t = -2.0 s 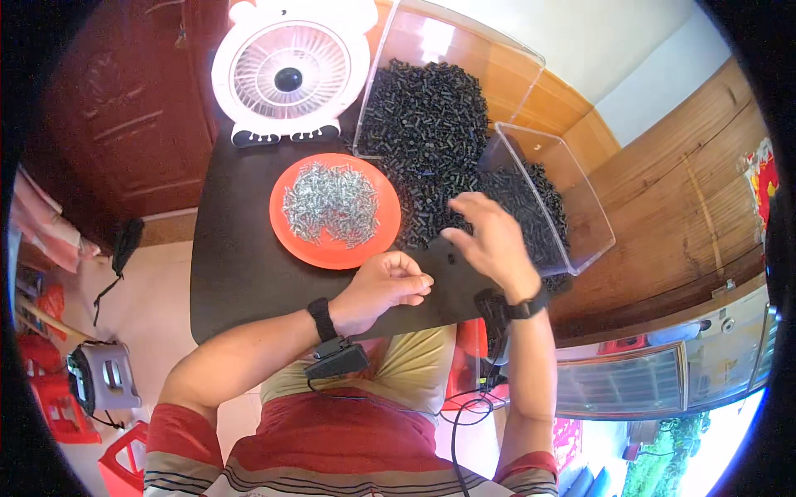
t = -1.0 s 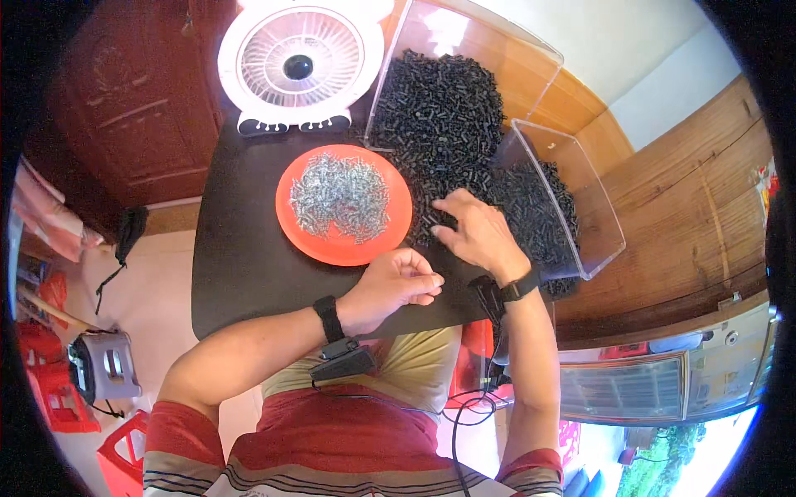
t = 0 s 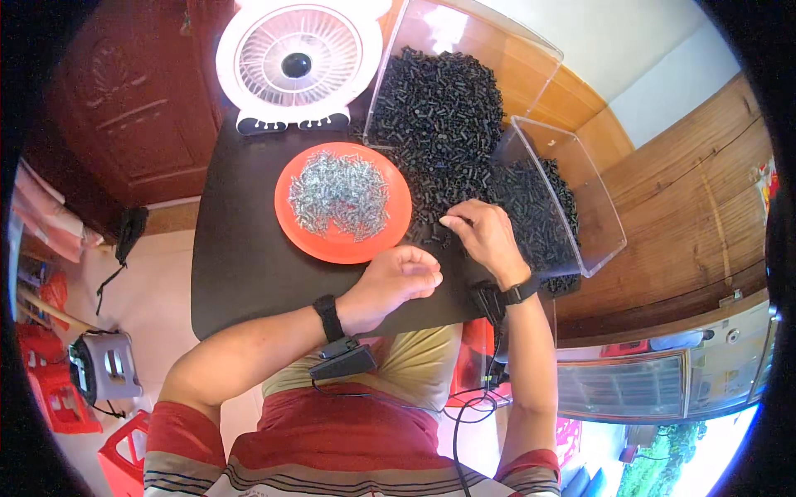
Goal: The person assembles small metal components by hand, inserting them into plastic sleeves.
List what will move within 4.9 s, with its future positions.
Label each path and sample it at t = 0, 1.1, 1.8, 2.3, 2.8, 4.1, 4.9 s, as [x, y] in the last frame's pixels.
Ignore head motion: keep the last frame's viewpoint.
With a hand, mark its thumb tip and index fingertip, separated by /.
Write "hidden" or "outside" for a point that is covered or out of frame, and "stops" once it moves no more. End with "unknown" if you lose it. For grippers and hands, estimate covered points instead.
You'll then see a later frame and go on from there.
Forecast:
black plastic sleeve: hidden hidden hidden hidden hidden [456, 238] [444, 265]
left hand: [437, 277]/[435, 269] [435, 276]/[434, 268] [430, 264]/[434, 268] [439, 286]/[438, 284] [436, 302]/[437, 295] [426, 298]/[427, 293] [435, 265]/[440, 259]
right hand: [449, 220]/[454, 217] [444, 241]/[442, 228] [443, 277]/[450, 271] [471, 255]/[471, 242] [457, 245]/[455, 237] [464, 239]/[465, 233] [448, 274]/[452, 264]

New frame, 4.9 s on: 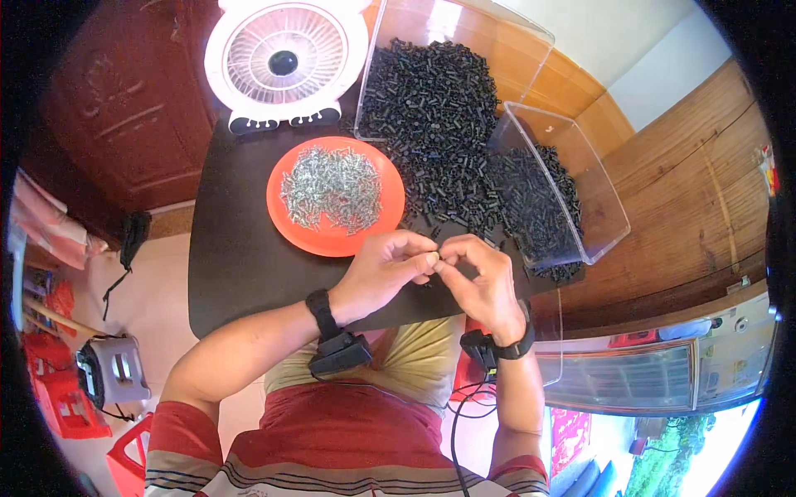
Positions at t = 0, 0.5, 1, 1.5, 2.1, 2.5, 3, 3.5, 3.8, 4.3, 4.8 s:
black plastic sleeve: [439, 256] [441, 260] [446, 275] [447, 281] [449, 290] [454, 300] hidden hidden hidden hidden hidden
left hand: [430, 256]/[435, 250] [433, 264]/[436, 257] [440, 277]/[439, 266] [439, 280]/[441, 269] [438, 288]/[441, 278] [443, 303]/[459, 296] [445, 302]/[456, 297] [444, 302]/[454, 296] [443, 305]/[453, 301] [442, 300]/[452, 296] [440, 296]/[448, 287]
right hand: [443, 265]/[447, 255] [439, 279]/[444, 262] [433, 292]/[440, 272] [443, 297]/[443, 277] [443, 233]/[439, 228] [393, 203]/[388, 195] [391, 202]/[387, 198] [391, 203]/[391, 199] [377, 200]/[375, 193] [376, 198]/[374, 196] [376, 199]/[370, 191]

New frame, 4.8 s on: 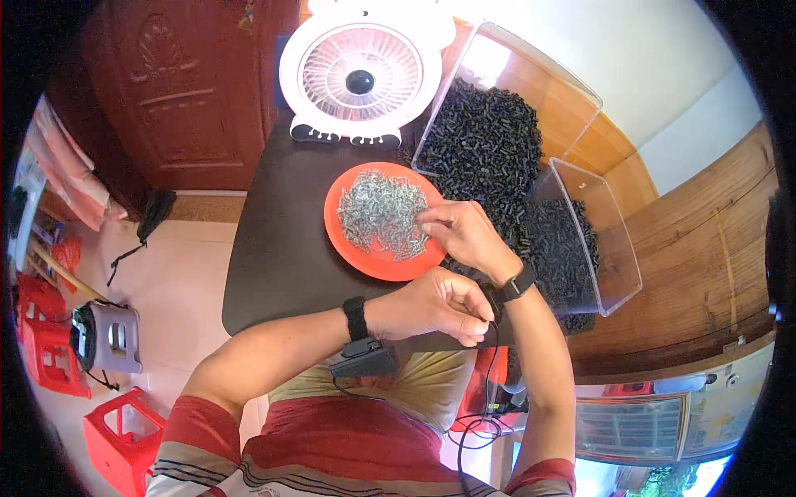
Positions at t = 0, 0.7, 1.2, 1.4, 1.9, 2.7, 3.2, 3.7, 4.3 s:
black plastic sleeve: hidden hidden [492, 305] [484, 290] [480, 298] [477, 280] [473, 264] [473, 273] [475, 305]
small silver metal pin: hidden hidden [450, 227] [484, 256] [484, 297] hidden hidden hidden hidden
short black plastic cap: hidden hidden hidden [495, 284] [495, 284] [495, 284] [458, 318] [476, 301] [481, 308]
left hand: [480, 328]/[487, 321] [481, 342]/[488, 335] [481, 310]/[486, 306] [477, 298]/[480, 290] [475, 303]/[472, 289] [466, 278]/[466, 270] [463, 266]/[466, 259] [466, 277]/[469, 270] [470, 311]/[471, 301]
right hand: [428, 230]/[423, 222] [413, 242]/[406, 236] [457, 232]/[455, 228] [487, 255]/[486, 251] [485, 301]/[488, 298] [485, 304]/[483, 283] [462, 324]/[465, 312] [479, 308]/[481, 301] [479, 315]/[483, 306]

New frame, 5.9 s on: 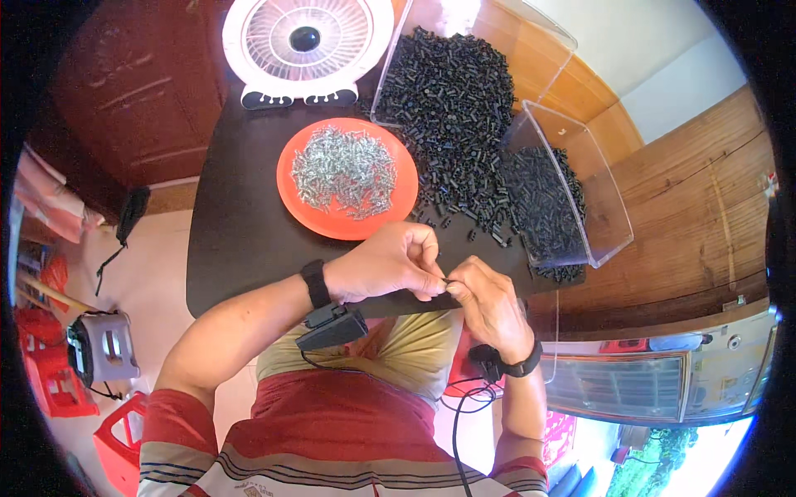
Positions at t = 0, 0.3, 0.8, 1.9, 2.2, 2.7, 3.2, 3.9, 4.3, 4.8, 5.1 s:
black plastic sleeve: [444, 281] [444, 282] [445, 280] [442, 260] [445, 260] [614, 213] hidden hidden hidden hidden hidden
short black plastic cap: [449, 282] [448, 283] [449, 282] [444, 261] [447, 262] [620, 209] hidden hidden hidden hidden hidden
left hand: [442, 283]/[429, 267] [440, 289]/[427, 274] [440, 285]/[428, 270] [439, 269]/[425, 259] [441, 269]/[427, 260] [443, 268]/[434, 264] [443, 264]/[434, 263] [449, 279]/[437, 274] [448, 276]/[435, 272] stops
right hand: [452, 284]/[456, 282] [450, 285]/[453, 290] [451, 288]/[453, 284] [434, 278]/[446, 256] [438, 279]/[454, 253] [602, 218]/[620, 203] [481, 218]/[487, 200] [447, 188]/[445, 165] [452, 189]/[450, 183] [443, 214]/[445, 191] [449, 210]/[446, 198]

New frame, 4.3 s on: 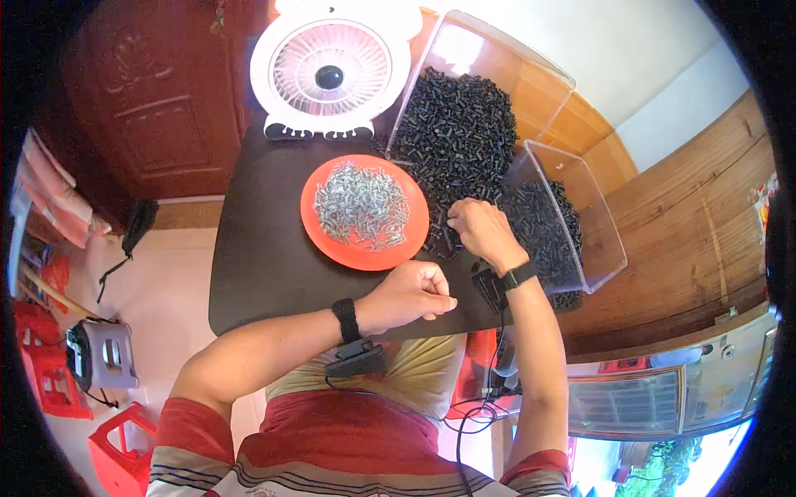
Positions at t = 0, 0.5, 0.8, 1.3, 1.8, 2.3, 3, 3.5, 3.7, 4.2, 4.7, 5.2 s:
black plastic sleeve: hidden hidden [449, 237] [459, 260] [459, 275] [462, 282] [455, 279] [448, 286] [449, 290] [446, 294] [453, 302] [454, 305]
left hand: [456, 304]/[444, 300] [453, 302]/[443, 300] [453, 301]/[441, 299] [452, 276]/[449, 272] [451, 277]/[452, 277] [452, 283]/[453, 283] [451, 281]/[448, 277] [447, 294]/[442, 281] [447, 295]/[445, 285] [447, 301]/[441, 290] [455, 311]/[445, 299] [455, 313]/[447, 303]
right hand: [458, 223]/[457, 218] [451, 247]/[452, 226] [455, 244]/[453, 232] [464, 257]/[460, 252] [462, 278]/[461, 274] [463, 288]/[462, 276] [448, 300]/[453, 279] [440, 306]/[450, 285] [440, 310]/[452, 288] [441, 312]/[452, 293] [444, 319]/[453, 300] [445, 324]/[456, 306]

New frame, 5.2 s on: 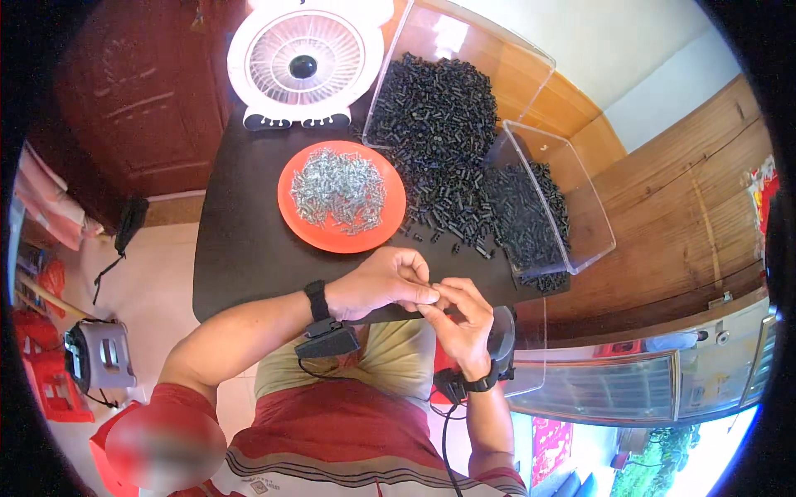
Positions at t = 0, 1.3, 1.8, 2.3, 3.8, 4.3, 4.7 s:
left hand: [433, 295]/[425, 286] [433, 290]/[428, 282] [433, 307]/[432, 300] [435, 307]/[432, 301] [434, 307]/[429, 300] stops
right hand: [425, 307]/[435, 288] [445, 298]/[443, 283] [394, 208]/[389, 193] [388, 205]/[381, 197] [391, 201]/[380, 196] [388, 201]/[385, 200] [383, 202]/[380, 198]

